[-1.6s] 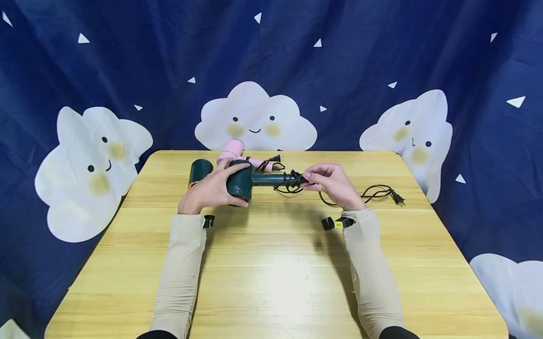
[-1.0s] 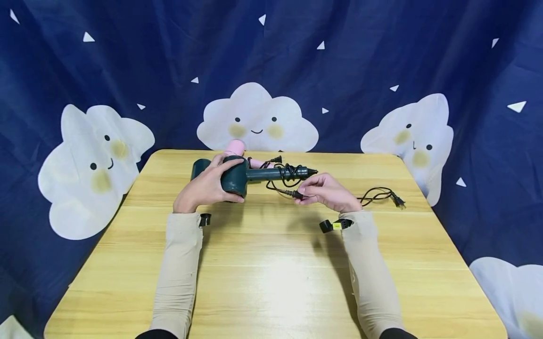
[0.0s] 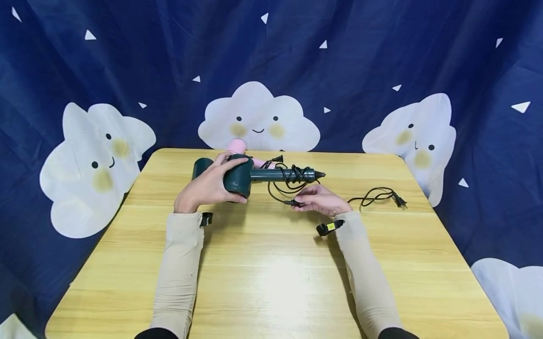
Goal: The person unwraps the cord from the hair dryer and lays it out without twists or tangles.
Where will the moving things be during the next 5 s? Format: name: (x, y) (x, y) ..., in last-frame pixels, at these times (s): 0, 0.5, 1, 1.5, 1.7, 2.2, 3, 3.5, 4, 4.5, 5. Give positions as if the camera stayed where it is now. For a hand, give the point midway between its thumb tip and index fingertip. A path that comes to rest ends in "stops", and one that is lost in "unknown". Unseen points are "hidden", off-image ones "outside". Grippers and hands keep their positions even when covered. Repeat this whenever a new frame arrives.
dark green hair dryer with black cord: (249, 175) (255, 180) (258, 183) (261, 184) (261, 184) (259, 184) (251, 177) (247, 176) stops
left hand: (245, 181) (252, 184) (256, 188) (258, 190) (258, 190) (256, 188) (246, 182) (242, 180) stops
right hand: (294, 201) (312, 190) (325, 171) (330, 164) (331, 161) (333, 160) (326, 164) (317, 174) (316, 183) stops

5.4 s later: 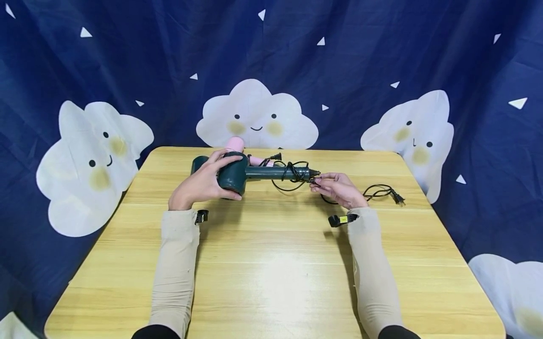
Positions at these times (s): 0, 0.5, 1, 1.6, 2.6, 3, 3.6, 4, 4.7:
right hand: (315, 181) (323, 170) (327, 165) (327, 161) (315, 175) (311, 183) (312, 188) (311, 190) (316, 184)

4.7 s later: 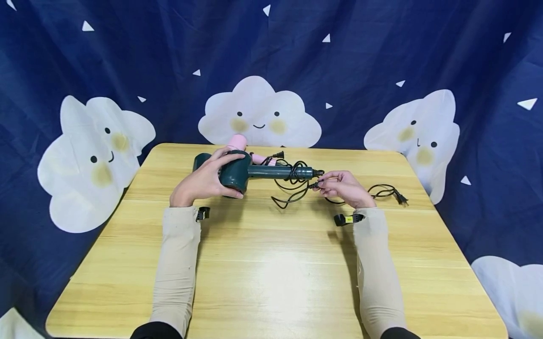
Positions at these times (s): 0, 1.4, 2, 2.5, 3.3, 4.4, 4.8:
right hand: (319, 184) (334, 160) (335, 154) (333, 154) (317, 172) (302, 194) (303, 194)

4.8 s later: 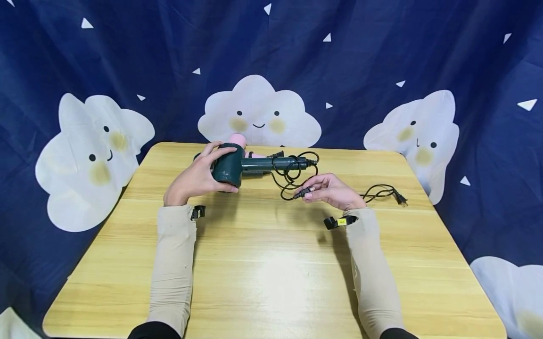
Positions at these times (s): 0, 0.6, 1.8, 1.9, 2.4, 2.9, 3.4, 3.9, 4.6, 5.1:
dark green hair dryer with black cord: (239, 165) (240, 164) (254, 171) (253, 171) (253, 173) (251, 172) (249, 172) (245, 168) (238, 161) (239, 162)
left hand: (235, 170) (236, 170) (249, 178) (249, 178) (248, 179) (247, 178) (245, 178) (240, 173) (232, 168) (232, 168)
right hand: (303, 194) (310, 188) (328, 167) (329, 165) (333, 160) (335, 157) (336, 157) (327, 167) (313, 190) (310, 185)

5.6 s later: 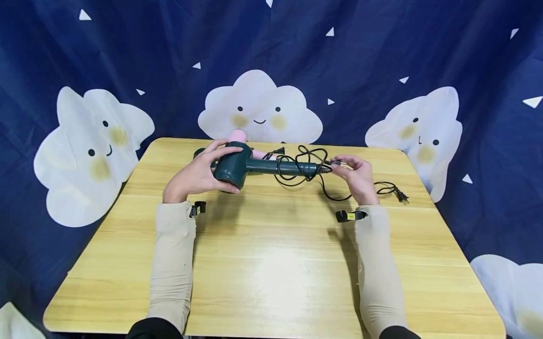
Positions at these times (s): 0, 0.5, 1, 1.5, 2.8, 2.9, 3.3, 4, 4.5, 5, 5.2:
dark green hair dryer with black cord: (243, 165) (242, 167) (241, 169) (240, 169) (233, 160) (232, 160) (233, 160) (239, 164) (241, 166) (238, 167) (236, 168)
left hand: (238, 170) (237, 174) (236, 175) (234, 172) (227, 165) (227, 165) (227, 165) (234, 169) (236, 170) (233, 171) (231, 172)
right hand: (335, 161) (366, 145) (383, 138) (373, 142) (321, 171) (319, 173) (316, 176) (320, 173) (328, 161) (338, 152) (343, 150)

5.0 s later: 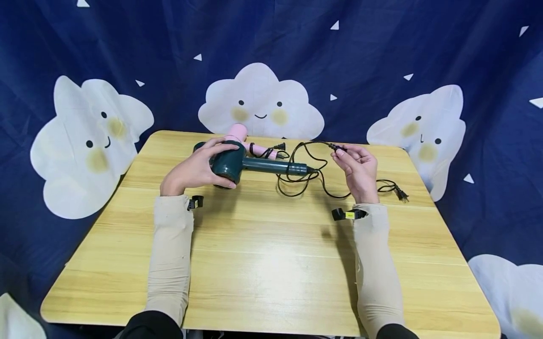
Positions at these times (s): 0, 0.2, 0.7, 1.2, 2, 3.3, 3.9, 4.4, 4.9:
dark green hair dryer with black cord: (239, 163) (237, 163) (235, 164) (230, 163) (218, 159) (215, 151) (224, 158) (231, 162) (221, 157)
left hand: (233, 167) (232, 167) (231, 167) (225, 166) (213, 161) (208, 156) (217, 161) (223, 165) (213, 159)
right hand: (340, 149) (345, 147) (355, 145) (370, 147) (385, 158) (319, 174) (329, 162) (352, 149) (374, 147)

